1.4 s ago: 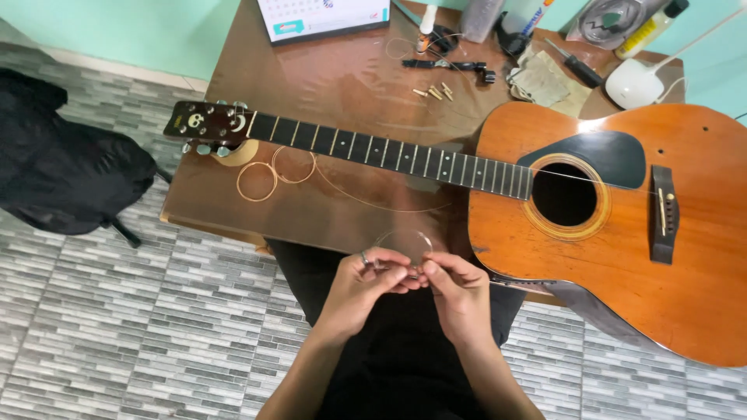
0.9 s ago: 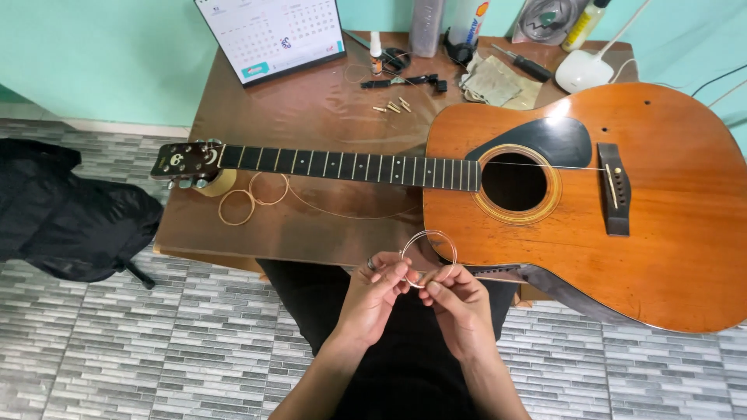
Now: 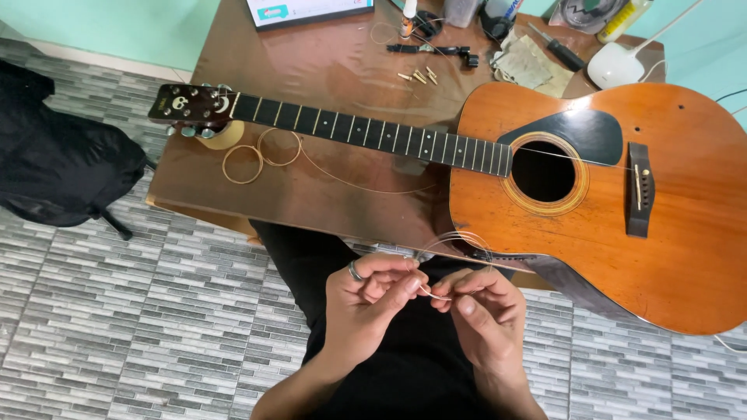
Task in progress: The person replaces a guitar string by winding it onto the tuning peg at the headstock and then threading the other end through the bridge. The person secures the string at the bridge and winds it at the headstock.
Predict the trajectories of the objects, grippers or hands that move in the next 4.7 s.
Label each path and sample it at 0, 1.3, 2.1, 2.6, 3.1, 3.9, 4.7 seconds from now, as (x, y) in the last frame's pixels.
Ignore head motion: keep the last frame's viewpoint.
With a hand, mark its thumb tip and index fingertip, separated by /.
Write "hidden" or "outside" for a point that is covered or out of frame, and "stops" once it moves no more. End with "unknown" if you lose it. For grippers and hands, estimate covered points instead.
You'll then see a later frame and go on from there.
thin steel guitar string: (451, 261) (429, 259) (423, 278) (448, 274) (418, 270) (437, 257) (442, 271)
left hand: (416, 283)/(414, 268) (422, 272)/(416, 264) (413, 250)/(419, 274) (432, 255)/(442, 269) (389, 228)/(407, 235) (399, 239)/(403, 234) (291, 200)/(290, 193)
right hand: (460, 303)/(458, 290) (444, 270)/(442, 265) (434, 274)/(431, 267) (461, 251)/(467, 241) (459, 267)/(446, 253) (499, 258)/(481, 256) (506, 259)/(496, 252)

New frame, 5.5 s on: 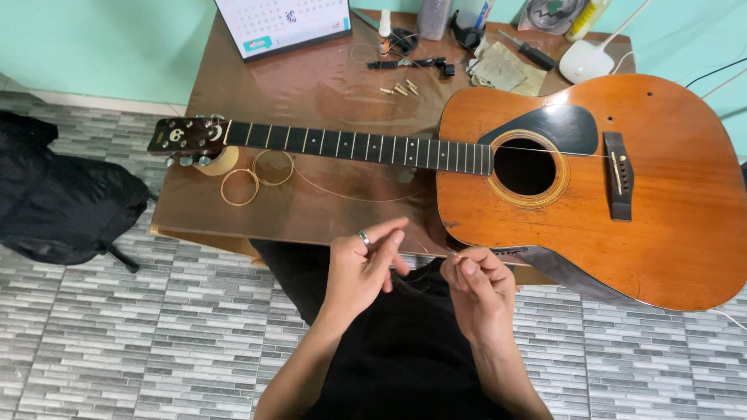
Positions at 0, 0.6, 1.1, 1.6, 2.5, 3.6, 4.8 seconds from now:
thin steel guitar string: (426, 255) (416, 283) (430, 255) (426, 263) (428, 286) (402, 298) (407, 251)
left hand: (400, 239)/(410, 222) (392, 240)/(398, 211) (407, 280)/(352, 212) (398, 251)/(403, 242) (397, 273)/(402, 261) (405, 291)/(398, 290) (395, 252)/(399, 245)
right hand: (465, 262)/(454, 261) (443, 247)/(422, 232) (451, 228)/(443, 218) (445, 224)/(439, 214) (476, 216)/(472, 207) (415, 274)/(407, 276) (425, 242)/(419, 244)

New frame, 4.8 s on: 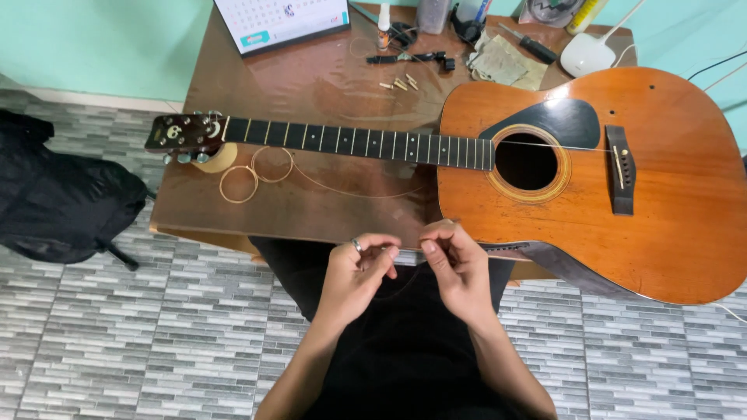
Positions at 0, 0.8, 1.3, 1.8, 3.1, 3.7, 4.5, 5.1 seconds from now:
thin steel guitar string: (409, 250) (356, 281) (469, 244) (604, 118) (603, 119) (603, 118) (608, 119) (609, 122)
left hand: (396, 251)/(400, 243) (172, 247)/(166, 249) (450, 244)/(449, 255) (616, 131)/(598, 110) (620, 140)/(602, 128) (618, 142)/(601, 131) (617, 146)/(606, 132) (616, 143)/(610, 133)
right hand: (427, 241)/(420, 242) (496, 307)/(494, 306) (494, 250)/(489, 242) (625, 160)/(636, 170) (621, 162)/(626, 165) stops

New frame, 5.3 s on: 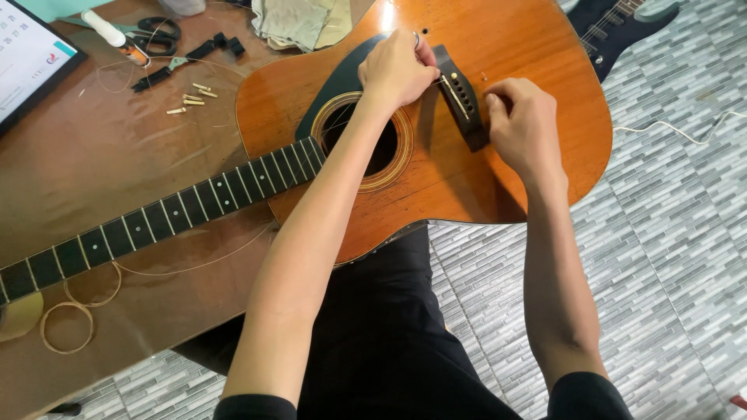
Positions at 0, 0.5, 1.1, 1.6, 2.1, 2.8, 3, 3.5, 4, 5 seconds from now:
thin steel guitar string: (432, 72) (434, 74) (437, 72) (440, 71) (445, 71) (444, 70) (443, 70) (360, 175) (203, 373) outside
left hand: (430, 72)/(433, 73) (432, 71)/(440, 75) (437, 70)/(442, 76) (429, 68)/(443, 78) (433, 67)/(443, 80) (432, 70)/(443, 79) (430, 70)/(443, 80) outside/(299, 48) outside outside
right hand: (494, 96)/(484, 98) (467, 117)/(469, 112) (465, 115)/(473, 126) (478, 119)/(472, 121) (486, 119)/(474, 124) (464, 111)/(476, 106) (463, 111)/(468, 98) (344, 174)/(347, 100) (310, 340)/(301, 345) outside

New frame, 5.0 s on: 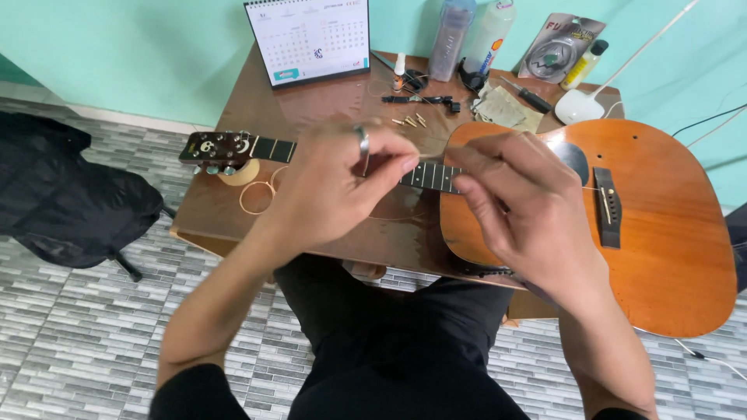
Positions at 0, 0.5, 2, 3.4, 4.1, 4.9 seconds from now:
thin steel guitar string: (432, 156) (457, 141) (410, 167) (520, 187) (504, 193) (518, 191)
cream bridge pin: (421, 123) (421, 123) (421, 123) (421, 123) (422, 121) (461, 85)
left hand: (416, 160)/(420, 166) (431, 143)/(432, 148) (250, 150)/(249, 150) (526, 185)/(524, 190) (505, 190)/(500, 199) (519, 191)/(516, 193)
right hand: (458, 179)/(447, 154) (501, 131)/(497, 125) (633, 187)/(629, 183) (628, 187)/(625, 171) (420, 111)/(419, 113) (460, 83)/(463, 79)

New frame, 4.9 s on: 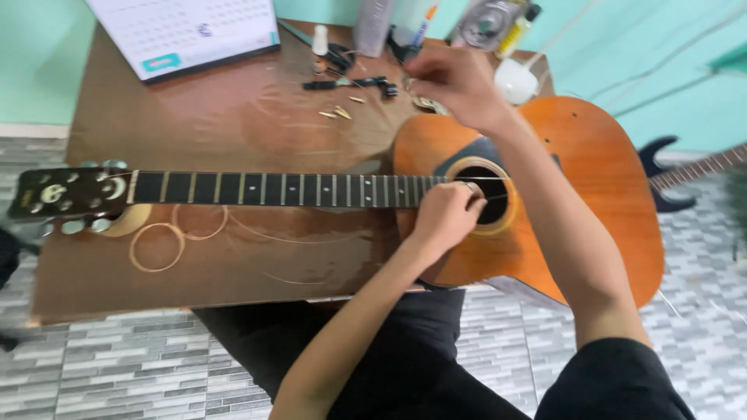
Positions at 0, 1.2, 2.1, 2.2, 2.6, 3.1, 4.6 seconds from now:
thin steel guitar string: (481, 201) (488, 200) (487, 200) (488, 200) (488, 199) (473, 189) (309, 202)
cream bridge pin: (409, 84) (571, 183) (567, 182) (566, 181) (565, 181) (565, 180) hidden
left hand: (482, 201)/(479, 203) (485, 201)/(487, 202) (483, 202)/(486, 203) (484, 202)/(487, 201) (484, 203)/(487, 202) (468, 191)/(473, 193) (78, 203)/(79, 215)
right hand: (408, 83)/(410, 77) (576, 184)/(579, 173) (572, 183)/(577, 172) (571, 182)/(576, 174) (568, 189)/(572, 180) (570, 188)/(570, 178) unknown

